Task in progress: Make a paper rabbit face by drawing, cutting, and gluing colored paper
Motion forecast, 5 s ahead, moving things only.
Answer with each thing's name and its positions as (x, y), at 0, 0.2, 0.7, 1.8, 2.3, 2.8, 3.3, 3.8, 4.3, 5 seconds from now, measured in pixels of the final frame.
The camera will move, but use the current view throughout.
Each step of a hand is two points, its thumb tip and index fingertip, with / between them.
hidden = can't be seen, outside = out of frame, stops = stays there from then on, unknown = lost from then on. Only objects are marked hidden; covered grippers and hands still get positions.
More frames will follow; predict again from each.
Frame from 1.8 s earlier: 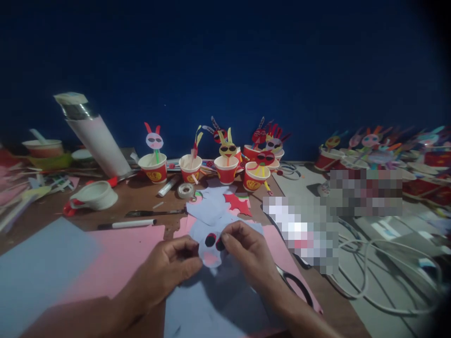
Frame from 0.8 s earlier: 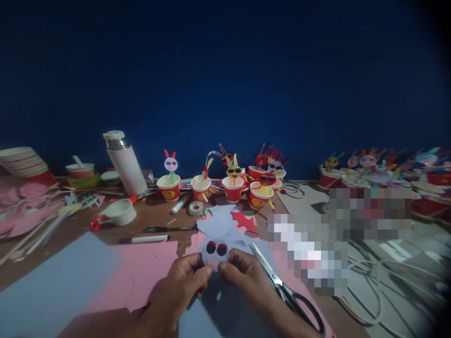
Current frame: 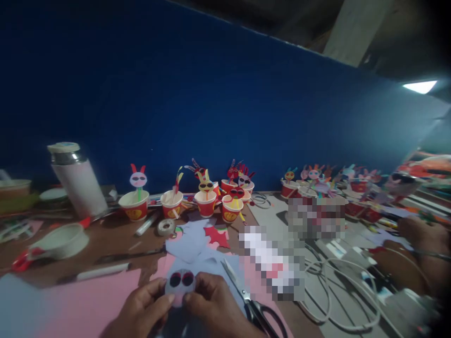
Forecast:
pale blue paper rabbit face with dark eyes: (180, 285) (185, 281) (181, 282) (181, 281) (182, 284) (182, 283) (179, 278) (172, 292) (172, 289) (176, 292)
small pink paper nose piece: (178, 299) (182, 294) (180, 294) (179, 292) (182, 296) (184, 293) (182, 289) (178, 301) hidden hidden
right hand: (183, 297)/(189, 303) (187, 291)/(196, 302) (188, 286)/(193, 305) (185, 286)/(193, 306) (188, 285)/(198, 303) (190, 284)/(201, 300) (192, 278)/(193, 301) (184, 294)/(191, 309) (189, 294)/(187, 299) (192, 293)/(190, 298)

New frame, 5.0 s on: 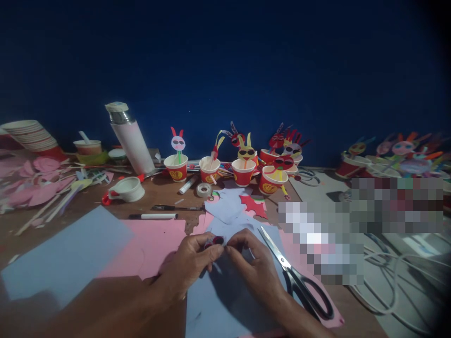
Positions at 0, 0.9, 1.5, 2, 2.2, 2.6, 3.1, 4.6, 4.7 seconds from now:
left hand: (222, 245)/(217, 258) (222, 244)/(219, 259) (220, 243)/(217, 258) (220, 242)/(218, 256) (221, 243)/(217, 256) (220, 244)/(219, 259) (217, 235)/(216, 246) (221, 246)/(224, 257) (221, 246)/(224, 257)
right hand: (231, 248)/(230, 252) (229, 250)/(229, 255) (230, 255)/(228, 262) (226, 254)/(225, 256) (226, 253)/(226, 259) (229, 252)/(227, 259) (234, 262)/(224, 266) (231, 251)/(228, 253) (231, 251)/(228, 253)

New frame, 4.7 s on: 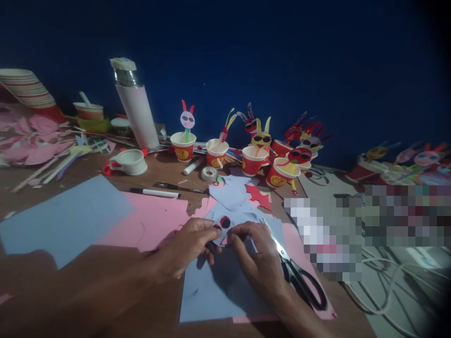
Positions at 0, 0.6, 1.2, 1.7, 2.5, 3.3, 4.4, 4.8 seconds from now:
pale blue paper rabbit face with dark eyes: (223, 230) (222, 228) (219, 222) (223, 230) (227, 222) (230, 220) (223, 223) (222, 225)
small pink paper nose piece: (225, 240) (226, 238) (225, 231) (224, 240) (226, 231) (228, 227) (221, 232) (220, 233)
left hand: (226, 230)/(228, 240) (230, 236)/(223, 245) (230, 230)/(221, 238) (228, 233)/(224, 240) (220, 230)/(219, 237) (226, 228)/(222, 241) (225, 221)/(224, 235) (224, 223)/(224, 235)
right hand: (236, 235)/(232, 237) (236, 235)/(233, 238) (240, 222)/(235, 235) (233, 230)/(238, 237) (238, 223)/(239, 242) (241, 221)/(237, 241) (233, 233)/(230, 230) (233, 236)/(230, 234)

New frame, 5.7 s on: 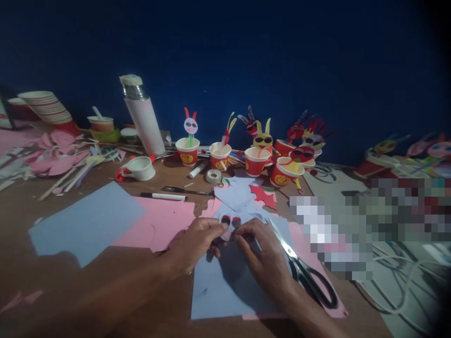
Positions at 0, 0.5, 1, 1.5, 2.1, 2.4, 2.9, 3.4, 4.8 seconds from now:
left hand: (230, 224)/(228, 240) (226, 219)/(224, 233) (230, 224)/(228, 242) (231, 226)/(229, 243) (231, 229)/(233, 244) (230, 229)/(231, 245) (232, 228)/(232, 244) (234, 240)/(231, 246) (237, 237)/(239, 241)
right hand: (240, 235)/(237, 239) (242, 239)/(238, 240) (242, 237)/(238, 237) (242, 238)/(238, 232) (242, 239)/(237, 233) (242, 239)/(236, 233) (241, 239)/(235, 232) (243, 237)/(239, 230) (244, 236)/(241, 226)

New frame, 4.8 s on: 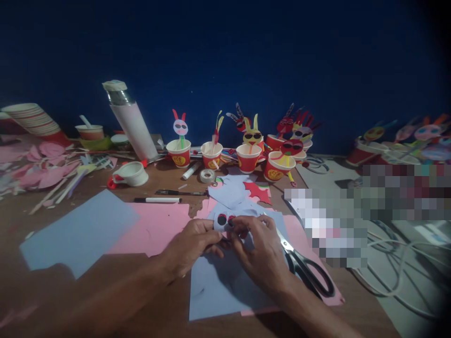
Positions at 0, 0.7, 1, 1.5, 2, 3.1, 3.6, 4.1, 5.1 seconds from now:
pale blue paper rabbit face with dark eyes: (225, 225) (225, 227) (224, 227) (222, 222) (225, 224) (227, 217) (220, 215) (221, 215) (218, 224)
small pink paper nose piece: (225, 234) (224, 233) (224, 233) (223, 233) (224, 234) (227, 224) (223, 221) (224, 222) (225, 229)
left hand: (230, 235)/(233, 238) (233, 237)/(230, 242) (232, 232)/(229, 239) (226, 227)/(227, 236) (226, 230)/(224, 236) (217, 219)/(216, 234) (217, 215)/(218, 230) (220, 216)/(221, 231) (224, 222)/(224, 232)
right hand: (237, 233)/(233, 223) (236, 234)/(232, 223) (238, 234)/(233, 222) (233, 225)/(235, 237) (231, 227)/(239, 239) (238, 211)/(237, 232) (240, 212)/(239, 220) (231, 216)/(233, 218) (230, 227)/(230, 226)

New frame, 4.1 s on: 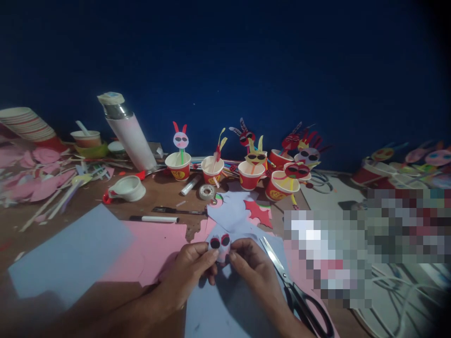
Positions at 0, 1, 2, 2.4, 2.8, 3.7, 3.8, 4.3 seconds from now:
pale blue paper rabbit face with dark eyes: (221, 247) (216, 258) (215, 256) (212, 252) (215, 263) stops
small pink paper nose piece: (223, 255) (223, 264) (225, 264) (227, 262) (223, 275) stops
left hand: (219, 248)/(220, 264) (223, 257)/(223, 266) (220, 252)/(221, 261) (217, 248)/(218, 255) (217, 256)/(217, 268) (220, 258)/(217, 276) stops
right hand: (231, 253)/(232, 251) (229, 261)/(229, 261) (232, 264)/(233, 269) (237, 262)/(237, 264) (233, 269)/(232, 252) (230, 271)/(229, 249) stops

